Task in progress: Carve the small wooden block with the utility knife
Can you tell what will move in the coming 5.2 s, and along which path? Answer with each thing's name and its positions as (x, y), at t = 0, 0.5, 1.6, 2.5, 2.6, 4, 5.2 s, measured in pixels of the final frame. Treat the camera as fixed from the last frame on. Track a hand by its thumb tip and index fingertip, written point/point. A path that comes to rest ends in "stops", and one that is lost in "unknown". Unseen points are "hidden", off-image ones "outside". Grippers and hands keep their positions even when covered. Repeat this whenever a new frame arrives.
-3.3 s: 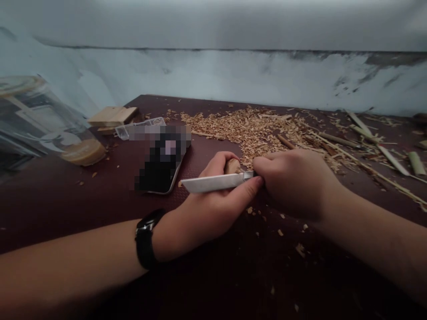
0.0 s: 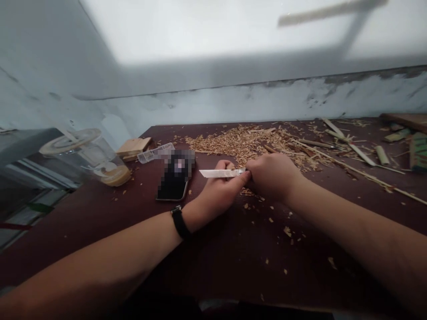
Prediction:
utility knife with yellow and black handle: (232, 173) (238, 167) (232, 185) (231, 192) (231, 194) (235, 186) (234, 187)
small round wooden block: (230, 175) (226, 172) (235, 177) (234, 182) (235, 183) (237, 179) (235, 179)
left hand: (249, 171)/(240, 172) (247, 171)/(232, 167) (253, 185)/(251, 188) (256, 195)/(254, 195) (256, 194)/(253, 195) (255, 187)/(250, 197) (256, 185)/(249, 185)
right hand: (252, 172)/(253, 176) (248, 174)/(256, 184) (256, 184)/(252, 189) (248, 193)/(252, 195) (251, 190)/(253, 195) (263, 184)/(260, 192) (259, 183)/(258, 189)

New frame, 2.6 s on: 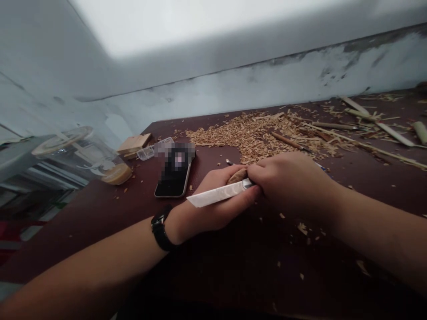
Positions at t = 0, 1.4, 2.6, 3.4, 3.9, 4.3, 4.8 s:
utility knife with yellow and black handle: (235, 188) (240, 179) (238, 181) (249, 172) (267, 157) (252, 159) (248, 162)
small round wooden block: (238, 176) (241, 171) (237, 171) (238, 188) (234, 176) (235, 172) (240, 181)
left hand: (263, 188)/(260, 190) (262, 180)/(257, 191) (263, 177)/(255, 178) (257, 214)/(262, 167) (234, 182)/(246, 161) (239, 183)/(248, 168) (258, 202)/(250, 167)
right hand: (258, 183)/(261, 189) (272, 176)/(268, 185) (267, 175)/(266, 182) (247, 190)/(237, 178) (254, 167)/(263, 172) (252, 176)/(259, 177) (255, 181)/(258, 180)

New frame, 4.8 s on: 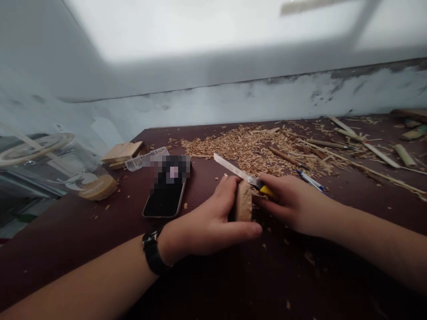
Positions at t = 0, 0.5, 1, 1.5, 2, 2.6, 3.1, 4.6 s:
utility knife with yellow and black handle: (250, 180) (244, 179) (243, 178) (244, 178) (255, 173) (260, 175) (264, 182) (245, 190)
small round wooden block: (243, 203) (250, 208) (250, 207) (258, 209) (243, 203) (239, 195) (230, 190) (234, 195)
left hand: (266, 230)/(252, 185) (264, 216)/(248, 197) (262, 218)/(242, 202) (254, 223)/(254, 183) (273, 223)/(243, 181) (265, 205)/(241, 180) (265, 209)/(245, 173) (272, 208)/(252, 188)
right hand: (257, 200)/(259, 199) (257, 202)/(261, 201) (257, 202)/(264, 201) (258, 201)/(267, 201) (253, 189)/(263, 194) (259, 190)/(274, 199) (258, 189)/(278, 200) (253, 201)/(271, 206)

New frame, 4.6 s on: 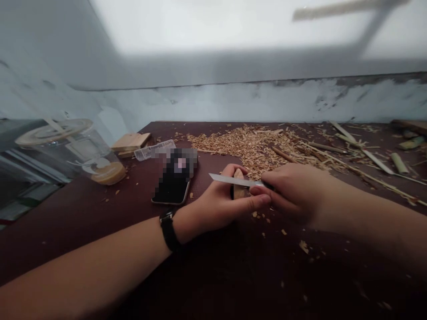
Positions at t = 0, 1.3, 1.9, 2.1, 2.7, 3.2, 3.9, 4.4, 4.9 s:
utility knife with yellow and black handle: (248, 183) (242, 211) (244, 201) (246, 190) (244, 211) (244, 191) (246, 185) (242, 207) (243, 184)
left hand: (273, 198)/(255, 181) (281, 202)/(258, 174) (275, 188)/(254, 188) (273, 180)/(257, 187) (271, 205)/(255, 177) (270, 190)/(250, 175) (270, 186)/(249, 175) (270, 203)/(255, 169) (268, 190)/(248, 173)
right hand: (255, 193)/(271, 200) (265, 199)/(272, 206) (274, 195)/(276, 204) (275, 195)/(273, 203) (268, 193)/(274, 201) (270, 193)/(272, 200) (278, 192)/(276, 200) (267, 193)/(271, 201) (274, 189)/(271, 200)

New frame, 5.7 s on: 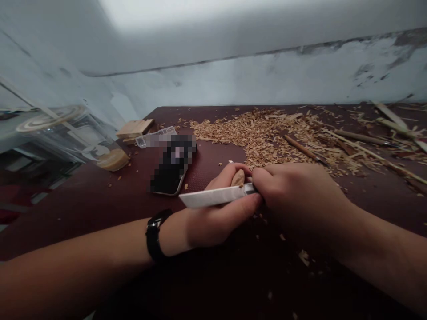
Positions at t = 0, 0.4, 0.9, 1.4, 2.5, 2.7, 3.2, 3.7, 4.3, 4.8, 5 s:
utility knife with yellow and black handle: (234, 193) (232, 200) (239, 199) (243, 189) (248, 177) (239, 194) (233, 207) (234, 215) (236, 193) (239, 192) (239, 185)
small round wooden block: (238, 180) (237, 184) (235, 182) (232, 177) (231, 180) (231, 180) (240, 190) (239, 196) (242, 180) (243, 178) (241, 173)
left hand: (264, 196)/(257, 179) (268, 202)/(258, 176) (265, 207)/(245, 181) (267, 200)/(239, 180) unknown
right hand: (266, 186)/(263, 194) (265, 192)/(262, 199) (273, 192)/(273, 198) (285, 194)/(278, 205) (265, 193)/(277, 202) (258, 201)/(267, 202) (270, 196)/(264, 207) (275, 191)/(273, 208) (276, 187)/(276, 197) (278, 185)/(276, 196) (282, 186)/(276, 197)

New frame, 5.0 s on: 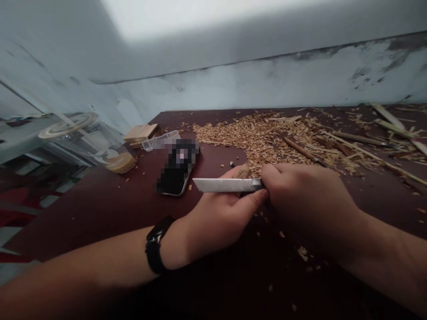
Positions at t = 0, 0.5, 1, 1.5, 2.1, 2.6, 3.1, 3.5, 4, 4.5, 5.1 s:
utility knife with yellow and black handle: (242, 185) (241, 182) (242, 200) (244, 185) (242, 195) (246, 185) (247, 183) (242, 195) (242, 198) (249, 185) (247, 184)
small round wooden block: (243, 173) (244, 172) (243, 183) (241, 174) (246, 180) (241, 176) (242, 176) (243, 181) (245, 184) (241, 184) (240, 188)
left hand: (276, 192)/(261, 197) (272, 191)/(257, 160) (273, 204)/(256, 174) (269, 190)/(251, 171) (271, 198)/(255, 177) (273, 195)/(252, 174) (273, 192)/(251, 175) (270, 196)/(252, 182) (274, 201)/(254, 183) (276, 199)/(251, 179) (268, 195)/(251, 182)
right hand: (282, 186)/(277, 196) (267, 191)/(266, 191) (276, 192)/(269, 196) (284, 183)/(280, 196) (279, 186)/(277, 194) (291, 187)/(282, 200) (296, 188)/(285, 201) (279, 183)/(278, 195) (288, 189)/(280, 203) (298, 196)/(286, 207) (291, 194)/(280, 206)

